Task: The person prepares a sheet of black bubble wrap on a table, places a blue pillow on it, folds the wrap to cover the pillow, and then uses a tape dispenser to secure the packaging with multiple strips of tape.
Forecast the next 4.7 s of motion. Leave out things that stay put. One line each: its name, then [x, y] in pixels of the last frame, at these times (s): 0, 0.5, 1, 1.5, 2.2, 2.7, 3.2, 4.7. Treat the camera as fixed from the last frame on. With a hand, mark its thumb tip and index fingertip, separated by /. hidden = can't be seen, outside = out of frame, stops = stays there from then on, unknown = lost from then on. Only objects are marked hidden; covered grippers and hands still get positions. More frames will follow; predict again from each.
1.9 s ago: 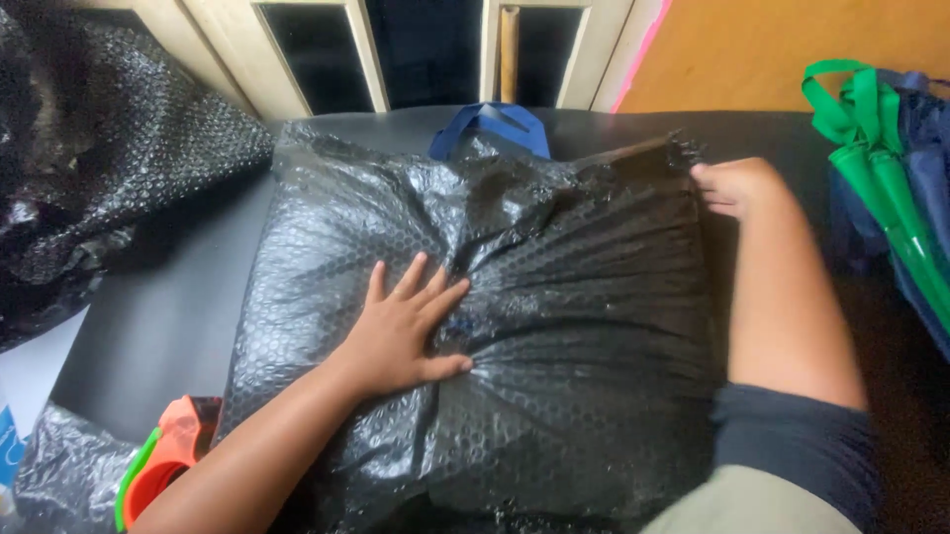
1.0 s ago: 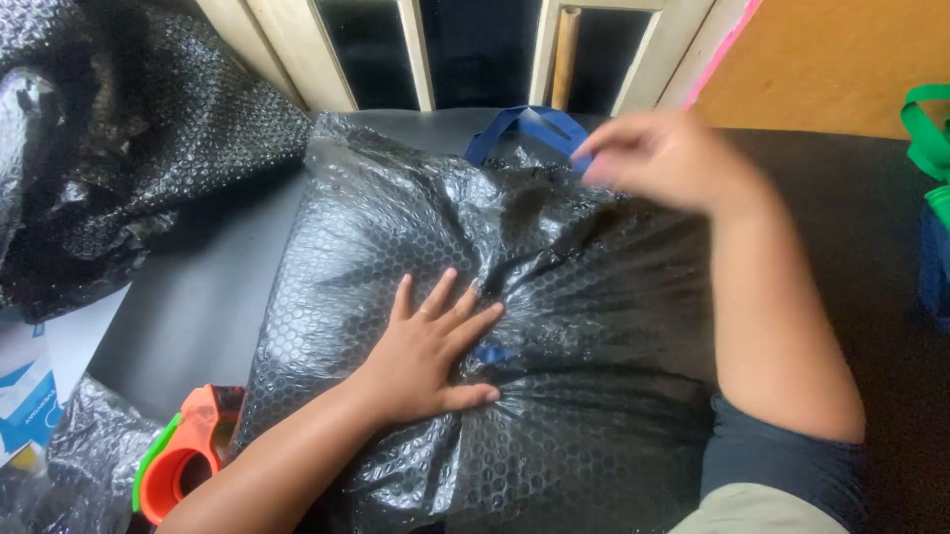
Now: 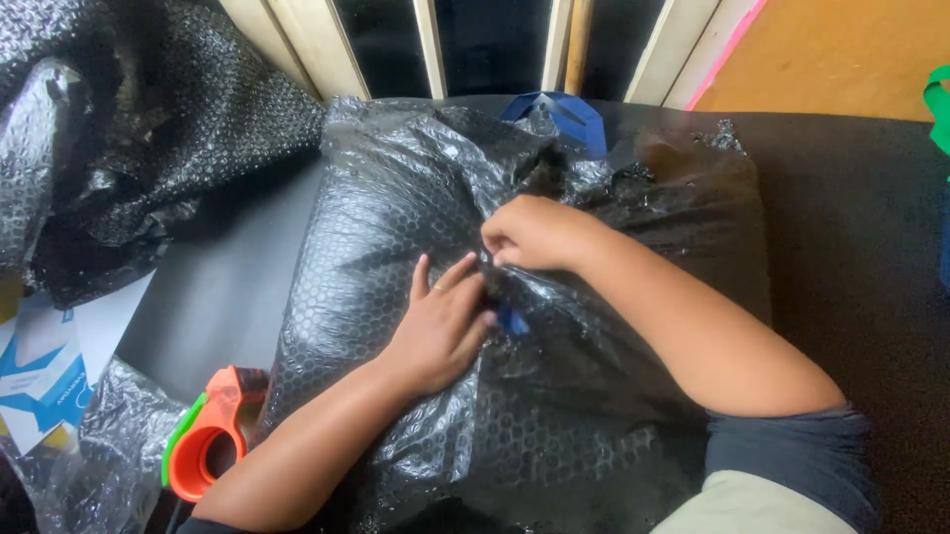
black bubble wrap sheet: [512, 319] [512, 325] [516, 342] [521, 333] [527, 358] [527, 369] [524, 330] [537, 335]
left hand: [491, 316]/[498, 281] [502, 352]/[515, 320] [511, 347]/[519, 315] [496, 307]/[516, 291] [502, 330]/[523, 302] [331, 189]/[309, 132] [365, 161]/[351, 165] [475, 365]/[461, 276]
right hand: [499, 268]/[500, 261] [508, 273]/[504, 260] [526, 486]/[515, 401] outside/[453, 467] [515, 501]/[523, 452] [790, 289]/[805, 236] [733, 185]/[737, 183] [636, 294]/[626, 282]

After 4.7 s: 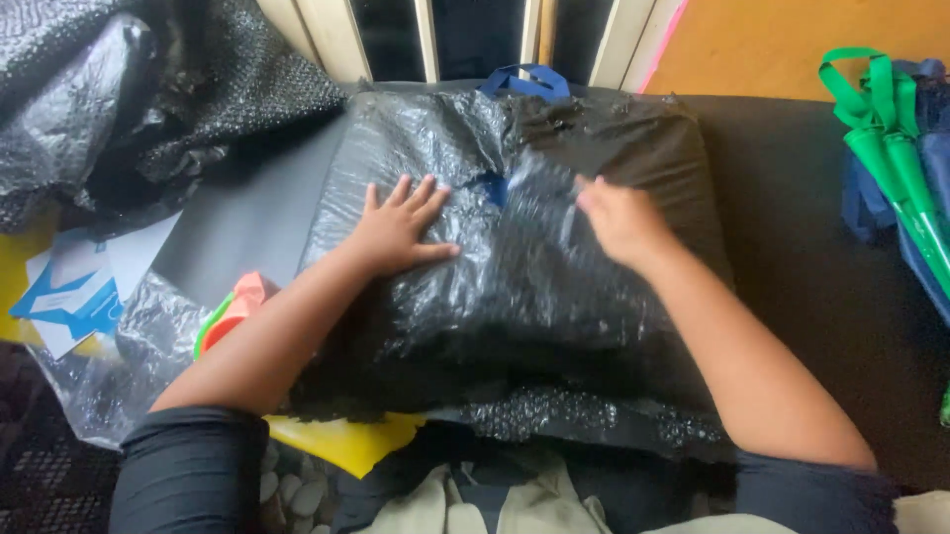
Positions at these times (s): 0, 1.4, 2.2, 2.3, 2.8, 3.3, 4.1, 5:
black bubble wrap sheet: [512, 252] [504, 270] [502, 263] [504, 262] [502, 261] [497, 265] stops
left hand: [460, 259]/[449, 194] [483, 267]/[497, 225] [496, 270]/[490, 211] [489, 264]/[490, 211] [498, 277]/[501, 223] [477, 298]/[485, 263] [338, 397]/[330, 374] [205, 360]/[211, 364]
right hand: [587, 199]/[581, 198] [580, 167]/[566, 142] [489, 235]/[473, 219] [494, 234]/[477, 219] [497, 248]/[487, 241] [578, 211]/[584, 167] [535, 340]/[550, 315] [542, 360]/[549, 335]

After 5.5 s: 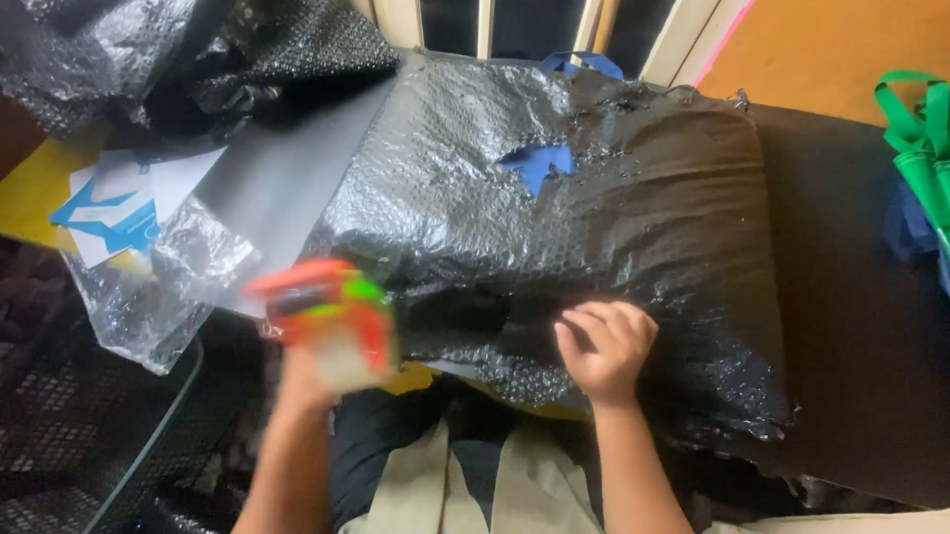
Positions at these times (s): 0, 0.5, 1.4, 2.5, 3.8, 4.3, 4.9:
orange and green tape dispenser: [330, 319] [538, 361] [551, 350] [511, 390] [505, 451] [473, 448] [431, 451]
strip of clear tape: hidden hidden hidden hidden [616, 402] [562, 409] [504, 428]
left hand: [337, 305]/[349, 297] [514, 359]/[501, 355] [544, 407]/[533, 381] [505, 465]/[461, 429] [463, 475]/[471, 470] [430, 467]/[432, 463] [397, 509]/[381, 492]
right hand: [563, 324]/[566, 321] [561, 346]/[603, 316] [588, 331]/[593, 341] [637, 479]/[666, 503] [640, 382]/[656, 393] [575, 391]/[589, 402] [524, 421]/[543, 437]

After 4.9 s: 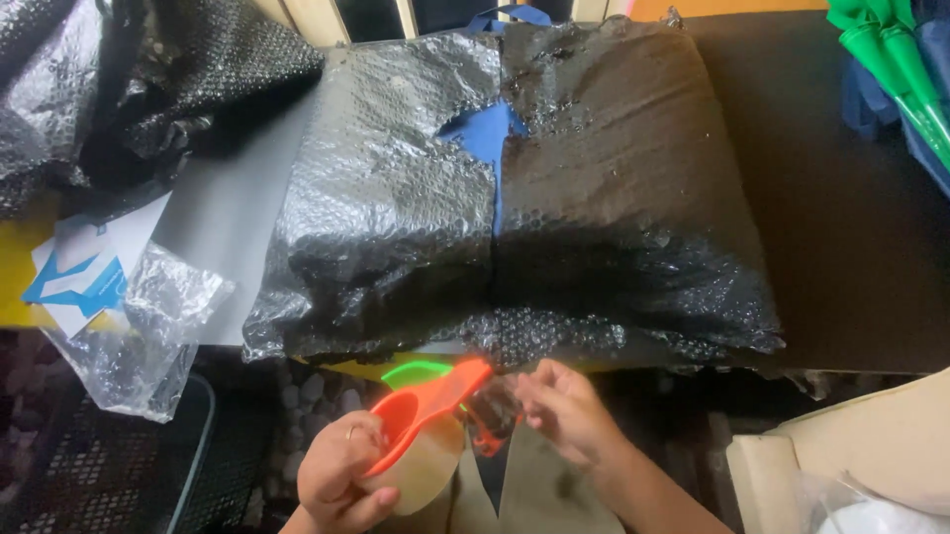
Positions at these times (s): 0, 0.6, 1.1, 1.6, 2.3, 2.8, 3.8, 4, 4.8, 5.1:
orange and green tape dispenser: [423, 430] [151, 251] [199, 249] [187, 267] stops
strip of clear tape: [502, 395] [598, 315] [557, 212] [544, 235] [492, 334] [510, 343] [513, 337] [509, 337] [627, 170] outside
left hand: [393, 490]/[378, 479] [200, 283]/[164, 302] [240, 234]/[194, 216] [551, 239]/[551, 205] [486, 319]/[515, 303] [497, 336]/[517, 308] [492, 322]/[508, 310] [484, 325]/[504, 320] [452, 302]/[457, 293] [415, 162]/[425, 118]
right hand: [519, 383]/[541, 394] [616, 349]/[619, 344] [570, 225]/[602, 206] [534, 248]/[551, 246] [502, 334]/[517, 342] [524, 349]/[535, 351] [524, 332]/[540, 335] [522, 337]/[537, 336] [667, 194]/[689, 157] [566, 91]/outside

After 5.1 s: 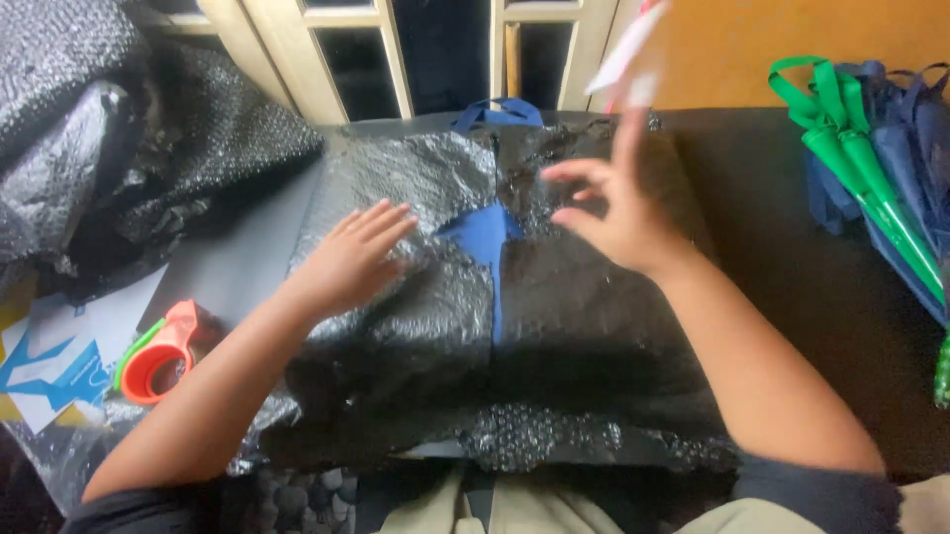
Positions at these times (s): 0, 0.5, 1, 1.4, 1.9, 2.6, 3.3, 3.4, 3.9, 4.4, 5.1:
black bubble wrap sheet: [502, 289] [495, 277] [485, 276] [485, 277] [489, 273] [481, 274] [480, 272] [480, 272] [480, 270] [475, 268] [473, 275]
strip of clear tape: [623, 59] [545, 127] [487, 143] [494, 147] [567, 68] [480, 153] [470, 156] [468, 156] [469, 157] [483, 190] [489, 212]
left hand: [407, 264]/[418, 224] [451, 250]/[454, 225] [462, 258]/[453, 244] [458, 251]/[458, 208] [460, 335]/[469, 236] [447, 280]/[441, 213] [449, 241]/[462, 267] [449, 242]/[461, 269] [462, 274]/[456, 277] stops
right hand: [555, 214]/[603, 100] [522, 213]/[557, 110] [478, 229]/[500, 135] [488, 236]/[508, 143] [507, 174]/[584, 62] [474, 238]/[494, 145] [473, 242]/[480, 151] [471, 240]/[477, 151] [471, 242]/[479, 149] [494, 183]/[491, 179] [490, 198]/[474, 201]

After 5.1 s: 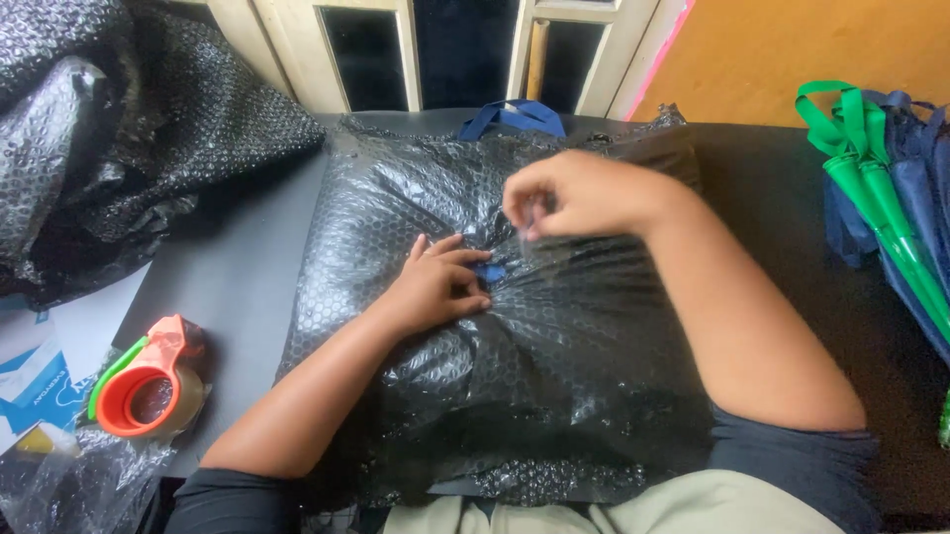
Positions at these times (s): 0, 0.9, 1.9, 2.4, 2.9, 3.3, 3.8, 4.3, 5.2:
black bubble wrap sheet: [502, 304] [507, 291] [510, 287] [512, 292] [515, 296] [520, 305] [527, 329] [527, 311] [531, 263]
blue pillow bag with handles: [490, 274] [490, 274] [490, 274] [490, 274] [490, 274] [490, 274] [490, 274] [490, 262] [500, 212]
strip of clear tape: [540, 252] [482, 265] [472, 265] [480, 268] [488, 271] [499, 276] stops
left hand: [488, 306]/[477, 306] [490, 312]/[478, 308] [495, 328]/[457, 256] [486, 312]/[454, 276] [485, 311]/[457, 277] [490, 334]/[488, 278] [480, 427]/[489, 320] [447, 455]/[432, 406] [482, 224]/[469, 193]
right hand: [538, 233]/[520, 236] [490, 279]/[475, 250] [477, 285]/[445, 245] [483, 302]/[470, 297] [495, 335]/[501, 273] [490, 343]/[499, 272] [536, 405]/[535, 308] [555, 476]/[547, 415] [559, 392]/[552, 360]

